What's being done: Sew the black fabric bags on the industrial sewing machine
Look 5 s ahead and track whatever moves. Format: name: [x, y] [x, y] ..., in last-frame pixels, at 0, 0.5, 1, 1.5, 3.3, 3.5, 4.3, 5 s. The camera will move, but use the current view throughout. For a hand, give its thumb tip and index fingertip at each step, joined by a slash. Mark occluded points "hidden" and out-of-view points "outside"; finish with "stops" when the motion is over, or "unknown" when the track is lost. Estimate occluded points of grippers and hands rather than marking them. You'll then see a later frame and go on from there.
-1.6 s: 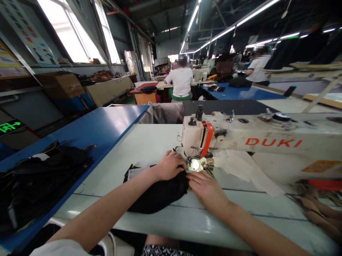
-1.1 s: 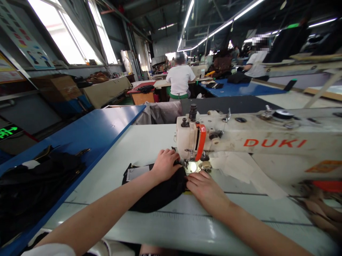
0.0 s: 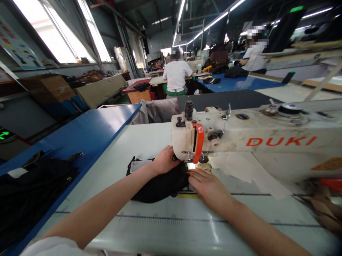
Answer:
left hand: [179, 160]/[182, 155] [159, 173]/[160, 168] [165, 172]/[161, 170] [169, 153]/[169, 154] [188, 177]/[185, 176] unknown
right hand: [193, 182]/[188, 183] [195, 186]/[185, 187] [197, 187]/[187, 190] [197, 189]/[184, 189] [196, 197]/[183, 192] [197, 197]/[183, 191] [196, 198]/[183, 193] [198, 203]/[183, 196]

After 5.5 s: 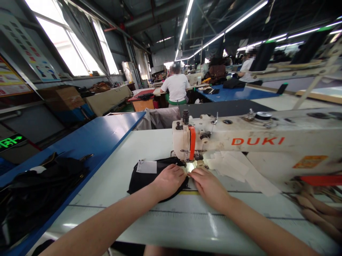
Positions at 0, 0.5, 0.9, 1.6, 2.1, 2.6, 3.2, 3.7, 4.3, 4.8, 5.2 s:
black fabric bag with grey patches: [156, 179] [156, 178] [158, 173] [159, 172] [144, 197] [147, 204] [145, 214] [147, 220] [145, 235] [159, 238] [160, 235]
left hand: [184, 179]/[185, 178] [180, 179]/[186, 177] [180, 173]/[186, 171] [180, 169]/[185, 169] [161, 183]/[165, 177] [156, 178]/[156, 181] [150, 181]/[146, 184] [155, 195]/[156, 186] [145, 229]/[161, 202] outside/[156, 243] outside/[153, 251]
right hand: [197, 181]/[188, 181] [194, 181]/[187, 180] [194, 177]/[188, 177] [195, 177]/[189, 177] [184, 207]/[175, 208] [178, 189]/[182, 195] [180, 189]/[186, 197] [181, 190]/[184, 197] [176, 196]/[174, 201] [175, 199]/[175, 215] [177, 205]/[189, 220]

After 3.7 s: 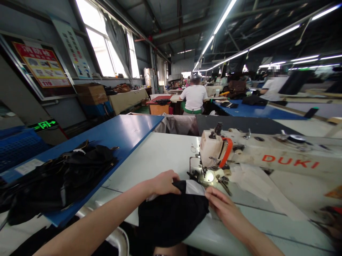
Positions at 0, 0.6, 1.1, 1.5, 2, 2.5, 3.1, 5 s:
black fabric bag with grey patches: [173, 213] [183, 222] [199, 226] [196, 225] [193, 226] outside [160, 240] [174, 246]
left hand: [181, 194]/[180, 185] [187, 215]/[197, 197] [184, 253]/[194, 229] outside/[190, 236] [149, 231]/[161, 216] [124, 238]/[147, 198] [154, 191]/[162, 175] [184, 220]/[189, 226]
right hand: [207, 193]/[209, 200] [208, 195]/[204, 200] [212, 197]/[209, 211] [210, 203]/[218, 220] [225, 200]/[219, 196] unknown

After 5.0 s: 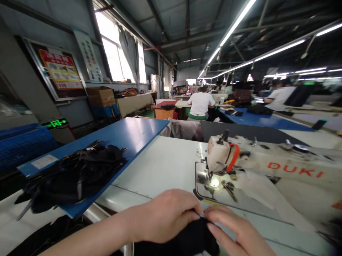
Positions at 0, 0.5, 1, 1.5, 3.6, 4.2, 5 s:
black fabric bag with grey patches: [187, 240] [195, 238] [165, 207] [180, 192] [190, 180] [187, 178] [186, 180]
left hand: [197, 216]/[202, 222] [182, 228]/[185, 225] [183, 171]/[182, 174] [207, 181]/[206, 183] [210, 171]/[214, 168] [199, 184]/[199, 183] [211, 182]/[210, 187]
right hand: [211, 225]/[207, 229] [207, 219]/[206, 230] [193, 193]/[193, 201] [206, 196]/[209, 201] [221, 195]/[214, 194] [225, 199]/[213, 194] [222, 199]/[213, 195]

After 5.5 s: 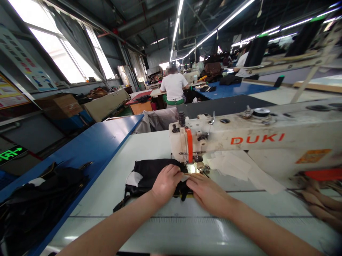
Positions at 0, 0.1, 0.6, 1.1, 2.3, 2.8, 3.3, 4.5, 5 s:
right hand: [194, 190]/[187, 191] [194, 190]/[185, 189] [195, 191]/[189, 193] [197, 192]/[188, 191] [194, 180]/[189, 180] [194, 177]/[190, 178] [197, 179]/[190, 178] [192, 182]/[192, 185] [194, 184]/[190, 185]

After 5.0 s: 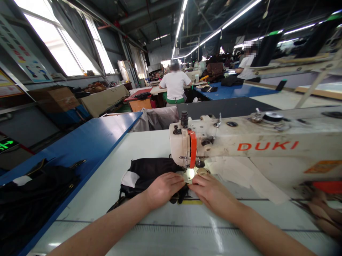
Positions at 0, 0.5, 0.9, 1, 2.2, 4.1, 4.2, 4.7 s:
black fabric bag with grey patches: [151, 180] [151, 180] [151, 180] [150, 180] [152, 172] hidden hidden hidden
left hand: [183, 189]/[188, 186] [180, 190]/[189, 186] [184, 196]/[188, 187] [184, 198]/[188, 187] [181, 182]/[187, 175] unknown
right hand: [194, 190]/[189, 191] [196, 185]/[189, 186] [193, 187]/[188, 188] [194, 188]/[188, 188] [196, 182]/[189, 180] unknown

